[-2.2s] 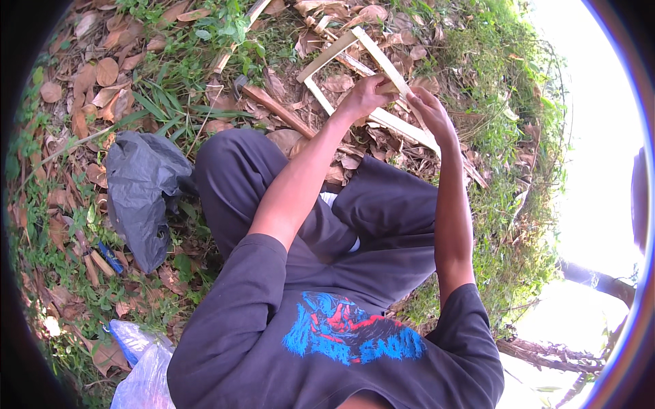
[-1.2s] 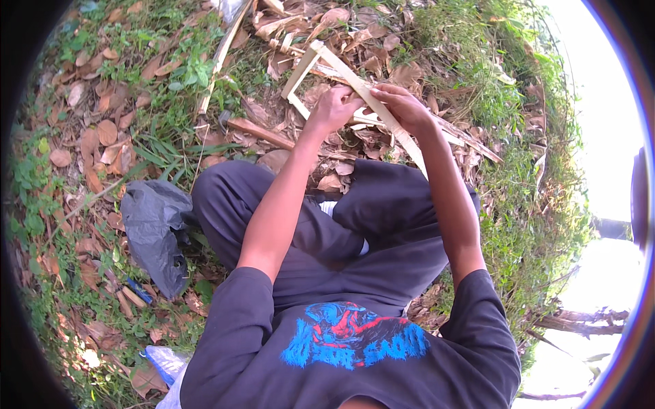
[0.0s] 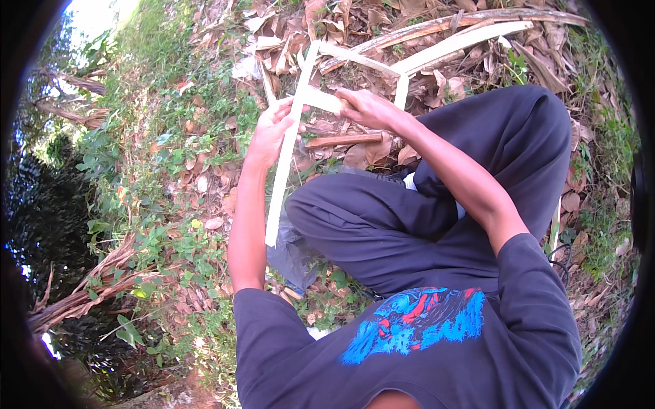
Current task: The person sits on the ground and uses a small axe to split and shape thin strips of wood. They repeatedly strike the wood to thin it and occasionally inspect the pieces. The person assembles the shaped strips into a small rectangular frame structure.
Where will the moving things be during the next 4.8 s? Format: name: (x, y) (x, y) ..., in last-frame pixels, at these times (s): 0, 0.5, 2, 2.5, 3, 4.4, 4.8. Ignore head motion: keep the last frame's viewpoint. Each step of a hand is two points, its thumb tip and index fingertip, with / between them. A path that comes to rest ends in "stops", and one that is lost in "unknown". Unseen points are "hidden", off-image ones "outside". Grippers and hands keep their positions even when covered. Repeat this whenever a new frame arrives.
pale wooden strip frame: (322, 94) (325, 100) (311, 78) hidden hidden (303, 91) (303, 94)
left hand: (292, 115)/(295, 98) (292, 107)/(297, 97) (274, 96)/(273, 79) unknown
right hand: (337, 111)/(335, 95) (340, 116)/(335, 96) (318, 92)/(319, 81) outside unknown

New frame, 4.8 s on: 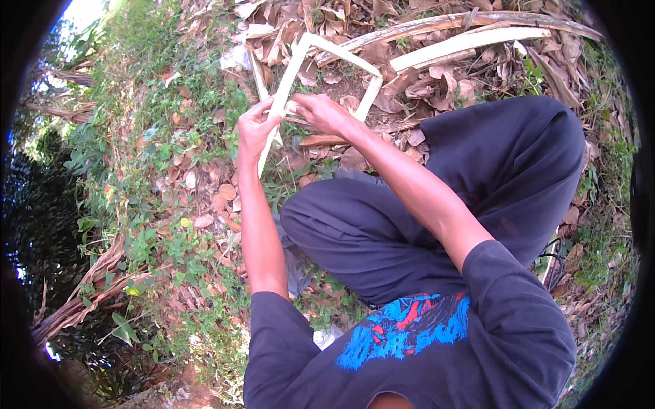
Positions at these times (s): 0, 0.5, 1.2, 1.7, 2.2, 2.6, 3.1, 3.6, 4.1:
pale wooden strip frame: (299, 92) (300, 93) (313, 106) (318, 107) (315, 98) (316, 98) (321, 96) hidden hidden
left hand: (281, 114)/(278, 99) (285, 115)/(281, 101) (300, 116)/(293, 100) (294, 168)/(297, 170) (343, 124)/(326, 138) (335, 131)/(338, 139) (350, 96)/(345, 98) unknown
right hand: (294, 109)/(294, 103) (298, 109)/(298, 104) (292, 71)/(315, 76) (304, 67)/(326, 72) (310, 62)/(336, 67) (311, 63)/(335, 64) (313, 60)/(340, 63) unknown

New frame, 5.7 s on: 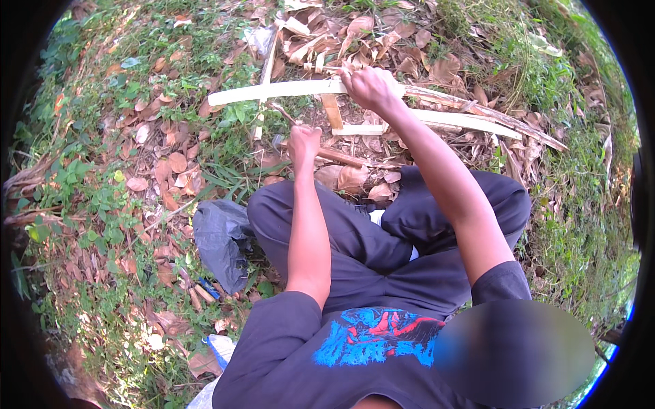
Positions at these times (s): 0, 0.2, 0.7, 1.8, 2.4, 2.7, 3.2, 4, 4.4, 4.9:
pale wooden strip frame: (327, 96) (326, 97) (327, 96) (323, 96) (325, 97) (317, 102) (317, 90) (610, 158) (622, 180) (605, 193)
claw hammer with wooden handle: (327, 154) (315, 152) (298, 173) (307, 94) (301, 98) (294, 93) (267, 172) (302, 164) (316, 162) (439, 232)
left hand: (321, 134)/(312, 138) (327, 146)/(326, 157) (301, 163)/(306, 165) (299, 136)/(284, 120) (293, 136)/(278, 121) (291, 136)/(276, 119) (268, 162)/(260, 156) (398, 146)/(390, 151) (336, 138)/(320, 130) (596, 216)/(591, 205)
right hand: (338, 75)/(357, 86) (339, 75)/(357, 86) (341, 68)/(361, 86) (339, 74)/(356, 91) (344, 79)/(356, 92) (338, 80)/(351, 99) (325, 74)/(333, 84) unknown

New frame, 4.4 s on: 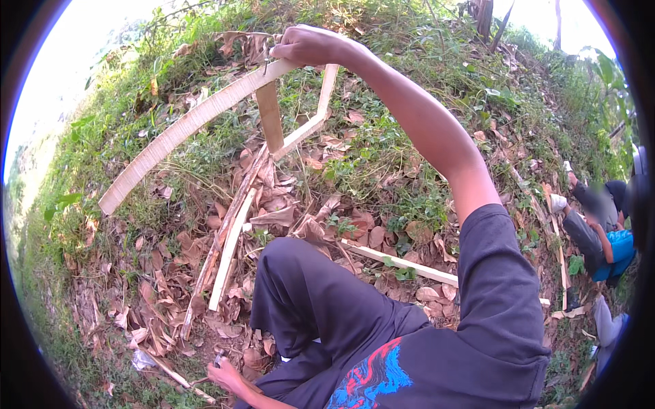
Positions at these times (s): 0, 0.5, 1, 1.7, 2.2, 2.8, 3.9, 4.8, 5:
pale wooden strip frame: (264, 94) (266, 141) (284, 178) (278, 183) (283, 182) (143, 292) (187, 344) stops
claw hammer with wooden handle: (235, 378) (249, 377) (249, 377) hidden hidden hidden (250, 356) (184, 377) (175, 377)
left hand: (221, 358)/(213, 366) (287, 163)/(284, 158) (305, 180)/(308, 184) (294, 186)/(293, 182) (299, 187)/(303, 195) (167, 285)/(175, 291) (249, 350)/(243, 359) (187, 381)/(186, 380) (180, 382)/(183, 380)
right hand: (269, 58)/(287, 61) (259, 107)/(276, 109) (346, 208)/(340, 193) (304, 172)/(304, 141) (311, 179)/(314, 149) (159, 293)/(117, 268) (183, 338)/(178, 325) (196, 342)/(190, 331) (191, 345)/(190, 333)

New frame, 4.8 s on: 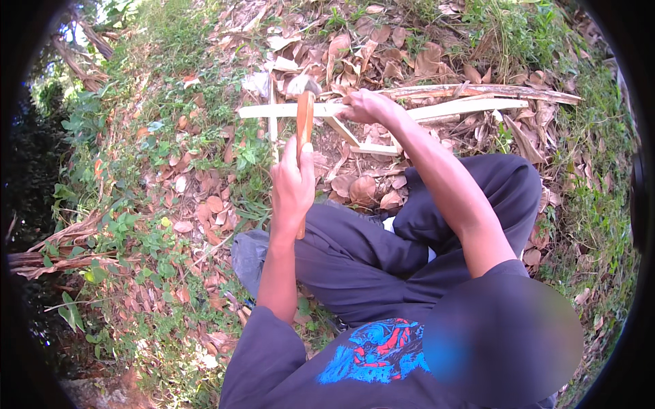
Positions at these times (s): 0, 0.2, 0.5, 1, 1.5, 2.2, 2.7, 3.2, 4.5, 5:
claw hammer with wooden handle: (304, 138) (293, 129) (291, 137) (263, 120) (295, 149) (294, 142) (251, 114) (299, 149) (291, 142) (288, 126)
left hand: (305, 145)/(303, 143) (298, 138)/(299, 139) (295, 143)/(296, 148) (273, 137)/(279, 130) (300, 154)/(301, 153) (296, 141)/(296, 135) (265, 134)/(273, 123) (302, 153)/(297, 148) (294, 149)/(289, 152) (293, 141)/(289, 143)
right hand: (345, 124)/(349, 112) (336, 121)/(346, 111) (331, 118)/(346, 113) (334, 116)/(350, 112) (333, 118)/(341, 108) (331, 119)/(345, 109) (331, 120)/(345, 115) (329, 124)/(342, 118) (338, 106)/(362, 117) (340, 108)/(368, 120)

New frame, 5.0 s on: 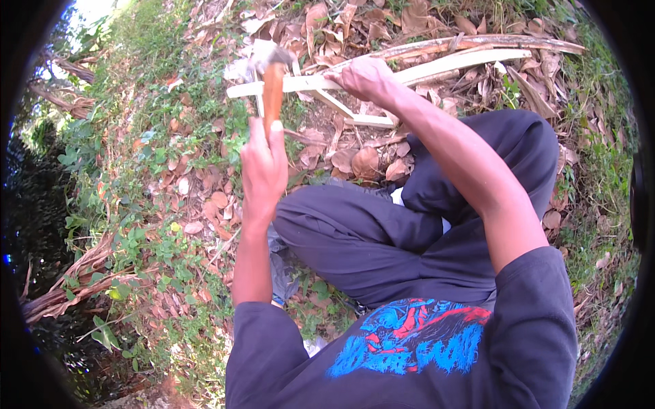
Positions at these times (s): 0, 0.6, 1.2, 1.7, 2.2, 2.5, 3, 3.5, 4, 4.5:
pale wooden strip frame: (317, 90) (315, 92) (317, 95) (315, 99) (317, 101) (311, 100) (313, 100) (311, 102) (311, 102) (306, 100)
claw hammer with wooden handle: (272, 107) (285, 130) (238, 95) (271, 120) (258, 112) (261, 131) (243, 113) (261, 127) (254, 115) (259, 131)
left hand: (276, 124)/(273, 126) (284, 146)/(278, 149) (246, 118)/(254, 124) (277, 137)/(272, 138) (263, 128)/(261, 134) (263, 144)/(265, 148) (260, 139)/(261, 140) (264, 142)/(267, 148) (261, 141)/(261, 143) (269, 147)/(269, 150)
right hand: (326, 78)/(360, 86) (324, 82)/(355, 90) (324, 85)/(363, 90) (323, 88)/(356, 91) (322, 90)/(360, 97) (320, 87)/(355, 93) (320, 89)/(356, 94) (319, 89)/(355, 92) (319, 92)/(356, 94) (321, 96)/(351, 94)

